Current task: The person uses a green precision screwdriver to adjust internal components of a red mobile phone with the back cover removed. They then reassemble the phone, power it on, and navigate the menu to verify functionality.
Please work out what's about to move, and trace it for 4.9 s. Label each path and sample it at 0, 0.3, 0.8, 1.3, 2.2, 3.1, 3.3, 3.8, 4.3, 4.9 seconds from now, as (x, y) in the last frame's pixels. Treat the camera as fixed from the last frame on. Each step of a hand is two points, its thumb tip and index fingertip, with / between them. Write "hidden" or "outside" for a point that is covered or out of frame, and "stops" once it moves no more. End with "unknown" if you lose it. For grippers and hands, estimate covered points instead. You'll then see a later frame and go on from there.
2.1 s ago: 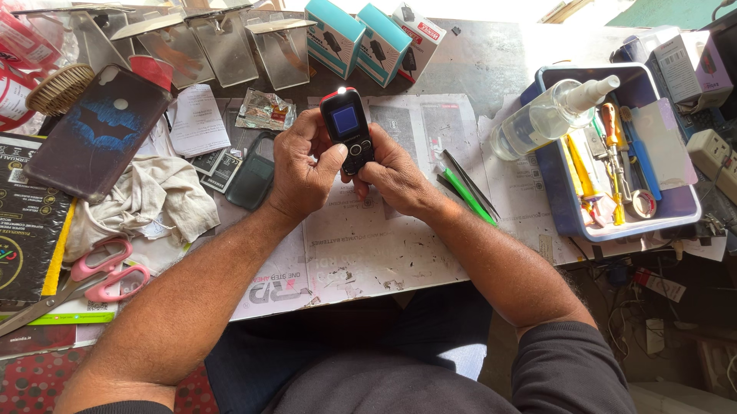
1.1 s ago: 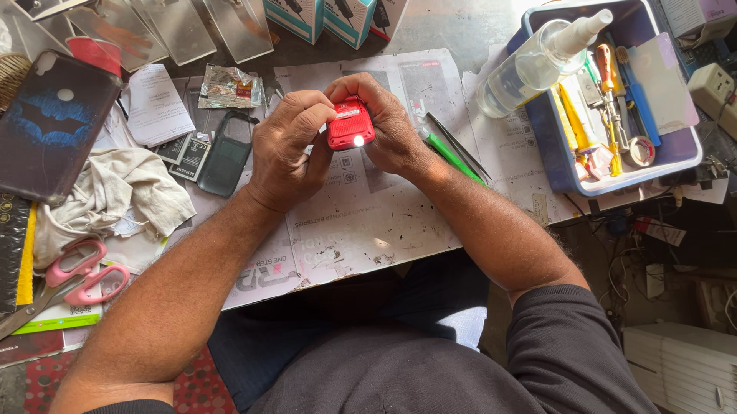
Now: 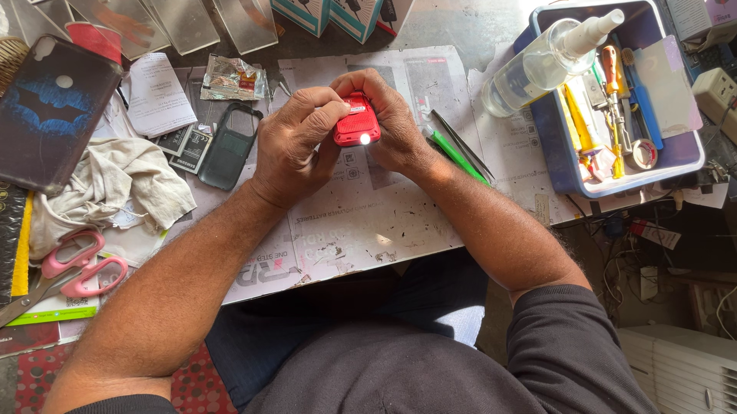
red mobile phone: (356, 121) (360, 115) (365, 110) (362, 121) (358, 119) (357, 122) (333, 100) (321, 95) (321, 89) (325, 82)
left hand: (340, 124)/(346, 106) (351, 132)/(329, 105) (352, 130)/(336, 105) (352, 128)/(346, 107) (340, 120)/(342, 101) (342, 121)/(344, 102) (334, 112)/(325, 97) (319, 102)/(314, 94) (320, 102)/(313, 92) (326, 96)/(315, 87)
right hand: (331, 119)/(340, 94) (367, 91)/(389, 85) (372, 84)/(395, 78) (339, 114)/(348, 96) (340, 112)/(347, 94) (338, 114)/(346, 97) (335, 133)/(330, 101) (345, 143)/(322, 113) (347, 135)/(324, 110) (343, 116)/(325, 94)

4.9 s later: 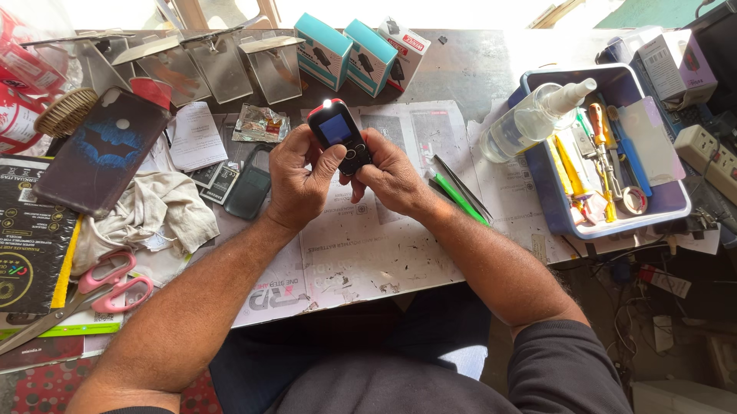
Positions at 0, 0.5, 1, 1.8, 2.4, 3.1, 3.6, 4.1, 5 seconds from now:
red mobile phone: (342, 137) (353, 146) (363, 163) (349, 146) (356, 146) (356, 170) (355, 171) (356, 171) (358, 166)
left hand: (343, 149)/(334, 141) (353, 157)/(348, 139) (358, 166)/(355, 149) (338, 161)/(339, 132) (351, 157)/(346, 135) (318, 137)/(331, 135) (318, 137)/(329, 139) (320, 138)/(331, 139) (328, 141)/(335, 141)
right hand: (356, 165)/(341, 147) (353, 165)/(345, 146) (343, 170)/(349, 147) (350, 178)/(349, 142) (342, 183)/(360, 119) (377, 165)/(337, 179) (380, 157)/(341, 182) (378, 157)/(345, 183) (380, 155)/(348, 179)

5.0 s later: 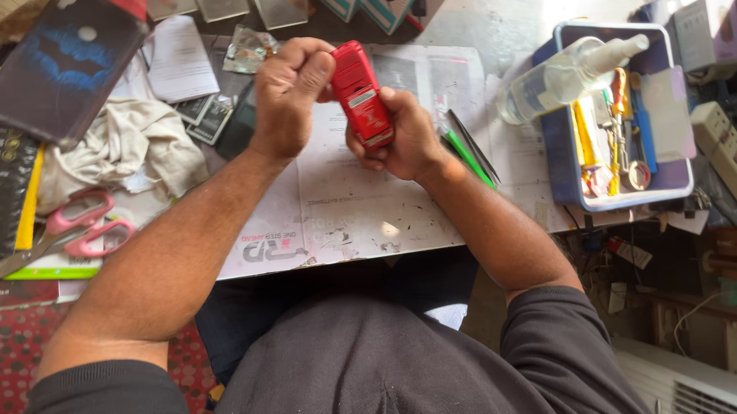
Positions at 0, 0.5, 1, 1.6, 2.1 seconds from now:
red mobile phone: (362, 95) (311, 71) (249, 62) (268, 67) (305, 88)
black phone front cover: (237, 124) (237, 124) (237, 124) (326, 152) (361, 151)
left hand: (329, 59)/(337, 61) (308, 54)/(320, 41) (218, 6)/(257, 31) (245, 17)/(279, 46) (306, 52)/(321, 60)
right hand: (387, 84)/(347, 111) (355, 125)/(343, 129) (295, 154)/(299, 143) (320, 150)/(339, 122) (356, 136)/(361, 127)

